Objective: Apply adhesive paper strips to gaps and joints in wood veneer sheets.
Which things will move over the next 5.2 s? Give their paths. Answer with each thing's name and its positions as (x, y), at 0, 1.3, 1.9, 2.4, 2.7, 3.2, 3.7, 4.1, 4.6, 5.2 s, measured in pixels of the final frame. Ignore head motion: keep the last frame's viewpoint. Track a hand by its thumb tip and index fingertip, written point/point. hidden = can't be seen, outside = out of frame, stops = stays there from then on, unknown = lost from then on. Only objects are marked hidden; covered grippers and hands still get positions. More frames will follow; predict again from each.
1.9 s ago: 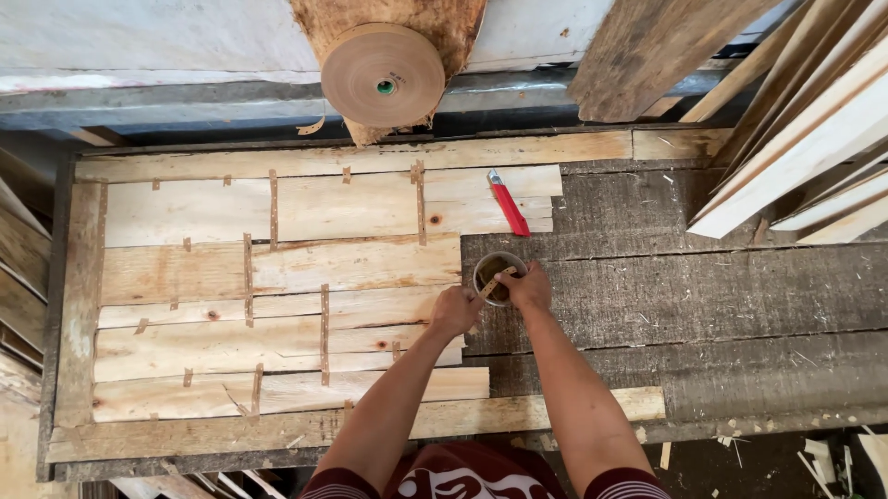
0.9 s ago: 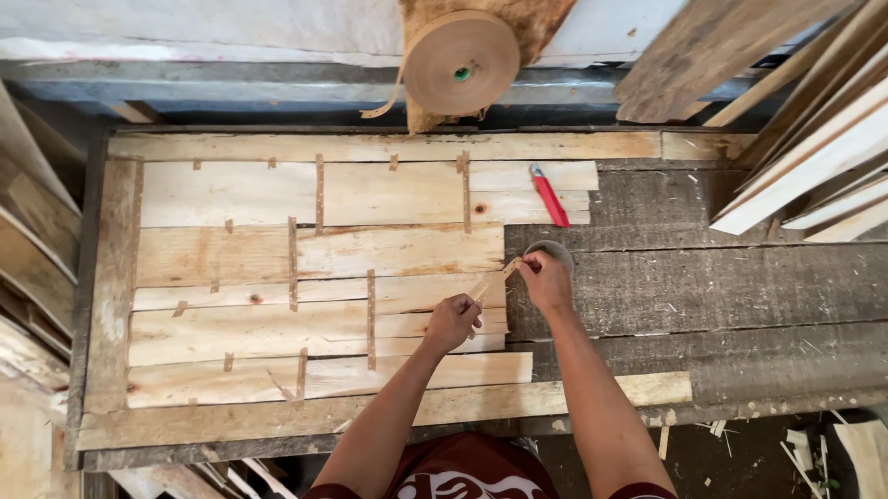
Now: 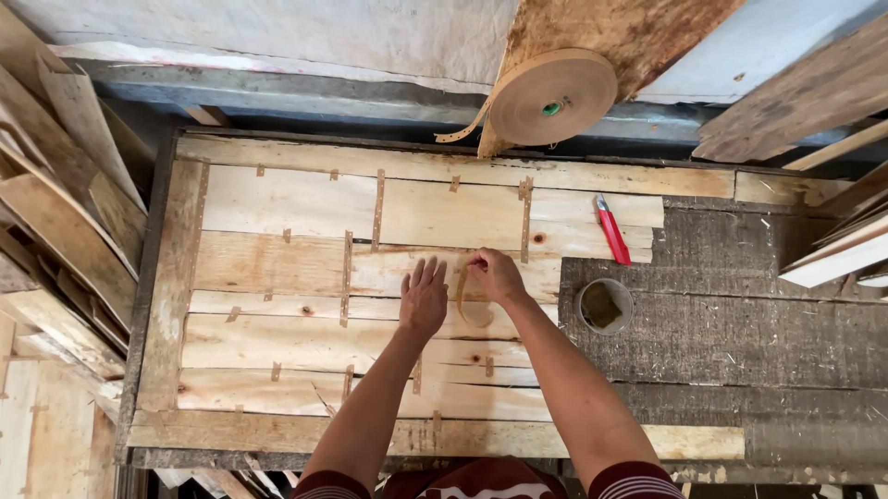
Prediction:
brown perforated paper tape strip: (462, 291) (451, 275) (450, 273) (450, 275) (451, 271) (451, 272) (452, 269) (462, 273) (427, 264) (426, 255)
left hand: (446, 288)/(442, 267) (441, 284)/(441, 252) (440, 283)/(441, 251) (441, 282)/(441, 251) (442, 282)/(441, 251) (443, 283)/(442, 251) (451, 282)/(444, 292) (469, 289)/(463, 296) (434, 273)/(432, 282) (433, 264)/(423, 249)
right hand: (467, 268)/(473, 263) (453, 248)/(458, 247) (449, 244)/(463, 242) (447, 245)/(465, 244) (448, 252)/(465, 243) (449, 259)/(466, 242) stops

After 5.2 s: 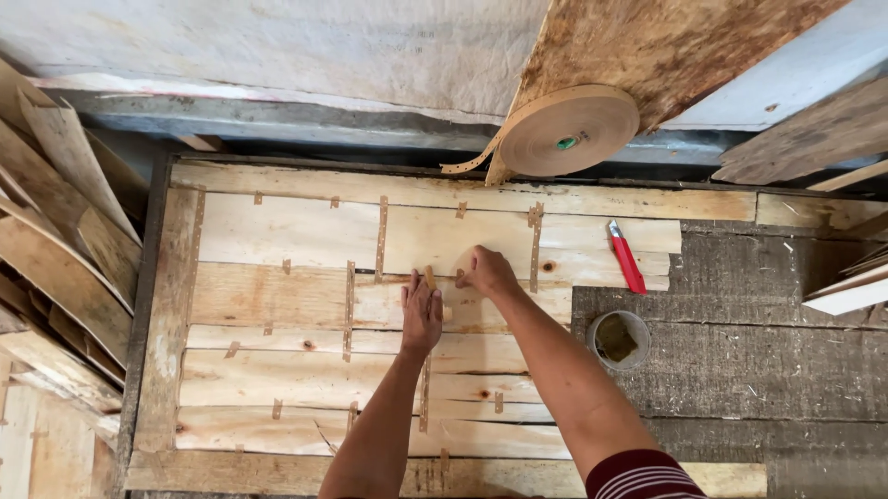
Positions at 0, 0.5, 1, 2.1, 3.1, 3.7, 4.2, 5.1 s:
brown perforated paper tape strip: (430, 280) (432, 279) (431, 283) (490, 371) (625, 369) (626, 352) (619, 345) (560, 377)
left hand: (438, 291)/(427, 273) (438, 295)/(432, 273) (437, 292)/(431, 272) (486, 373)/(483, 373) (603, 393)/(599, 401) (611, 377)/(601, 392) (613, 374)/(605, 386) (558, 399)/(554, 404)
right hand: (455, 288)/(475, 269) (455, 283)/(474, 271) (456, 272)/(474, 267) (495, 366)/(492, 363) (627, 378)/(633, 364) (617, 363)/(655, 336) (609, 360)/(645, 336) (644, 339)/(660, 335)

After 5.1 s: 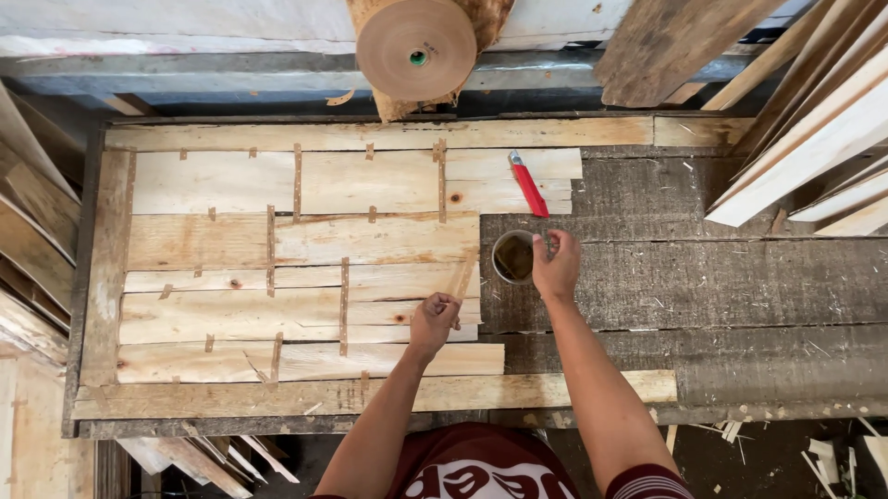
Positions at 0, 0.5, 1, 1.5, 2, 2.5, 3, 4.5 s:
brown perforated paper tape strip: (462, 281) (408, 274) (407, 276) (407, 276) (406, 276) (407, 275) hidden (376, 275)
left hand: (460, 300)/(458, 307) (407, 297)/(410, 306) (405, 299)/(407, 305) (406, 298)/(409, 306) (405, 298)/(408, 306) (409, 300)/(408, 306) (446, 323)/(446, 323) (373, 293)/(367, 277)
right hand: (533, 238)/(550, 234) (424, 258)/(428, 252) (407, 248)/(415, 247) (402, 249)/(416, 248) (400, 255)/(417, 249) (402, 260)/(418, 248) (400, 261)/(418, 245) (399, 252)/(417, 250)

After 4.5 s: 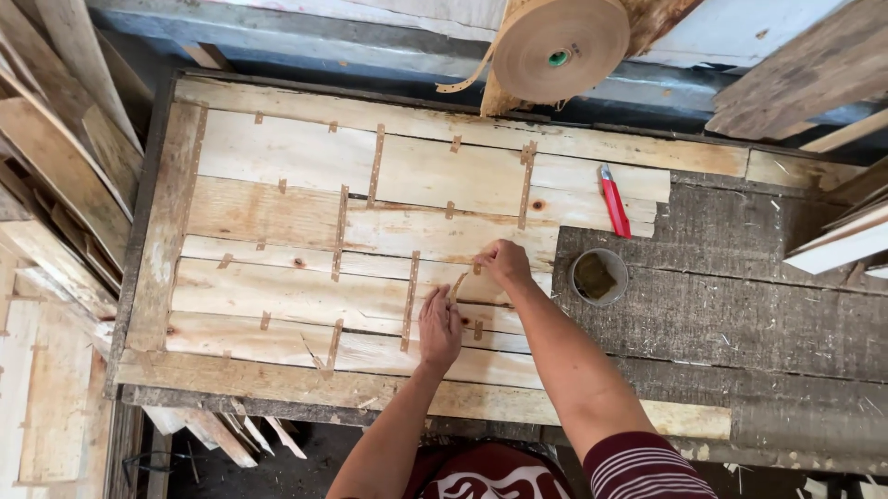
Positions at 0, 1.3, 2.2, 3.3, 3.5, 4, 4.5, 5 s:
red utility knife: (615, 202) (615, 202) (607, 202) (565, 233) (562, 236) (558, 236) stops
brown perforated paper tape strip: (457, 287) (481, 279) (452, 287) stops
left hand: (453, 306)/(447, 287) (499, 280)/(494, 275) (533, 258)/(524, 230) (526, 269)/(528, 235) stops
right hand: (473, 262)/(491, 262) (624, 271)/(628, 263) (595, 215)/(614, 197) (570, 239)/(555, 223) (567, 243)/(553, 230) (564, 244)/(551, 232) (562, 253)/(545, 236) (565, 252)/(549, 232)

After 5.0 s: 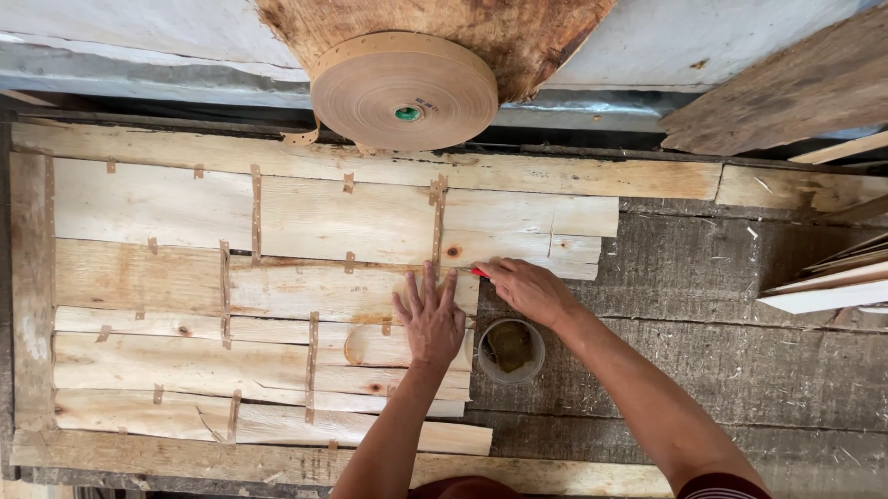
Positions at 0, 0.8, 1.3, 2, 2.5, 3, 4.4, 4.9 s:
red utility knife: (483, 273) (479, 272) (496, 252) (506, 255) (512, 251) (501, 240) (490, 233) (492, 233)
left hand: (454, 308)/(453, 269) (453, 308)/(451, 268) (451, 306)/(449, 266) (466, 264)/(463, 226) (466, 263)/(464, 226) (467, 263)/(458, 218) (463, 257)/(458, 219) (461, 255)/(456, 219)
right hand: (497, 289)/(478, 264) (490, 283)/(471, 262) (505, 268)/(500, 239) (515, 271)/(509, 241) (517, 263)/(512, 236) (514, 243)/(494, 226) (499, 231)/(478, 226) (506, 233)/(482, 225)

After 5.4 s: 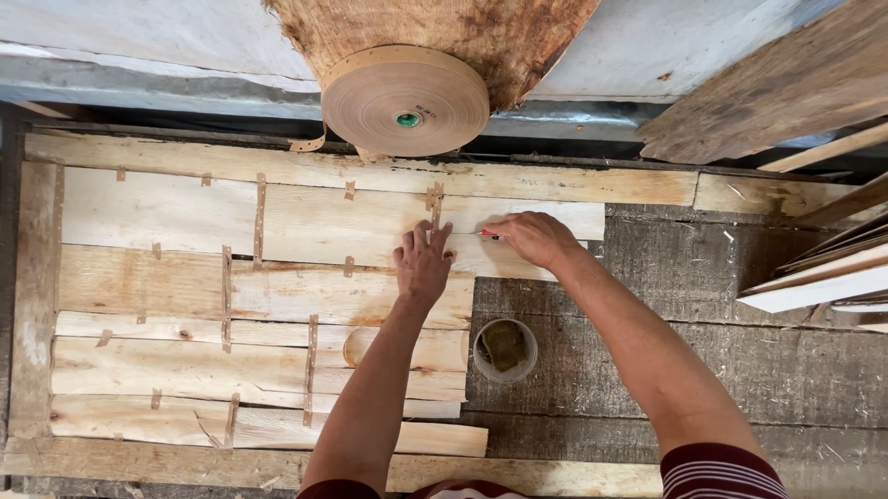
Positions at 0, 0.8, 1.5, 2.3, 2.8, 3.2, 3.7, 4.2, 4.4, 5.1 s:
red utility knife: (490, 234) (518, 236) (552, 228) (493, 232) (547, 227) (524, 249) (596, 259) (584, 250) (522, 259) (484, 264)
left hand: (452, 257)/(448, 225) (453, 258)/(448, 224) (451, 260)/(449, 223) (452, 258)/(448, 221) (453, 259)/(448, 221) (452, 259)/(450, 222) (450, 264)/(451, 239) (459, 273)/(455, 243) stops
right hand: (500, 236)/(479, 228) (530, 240)/(508, 230) (543, 247)/(543, 229) (491, 244)/(501, 234) (529, 238)/(551, 233) (513, 263)/(518, 269) (568, 262)/(584, 262) (565, 255)/(584, 248) (512, 268)/(513, 262) (491, 276)/(473, 258)

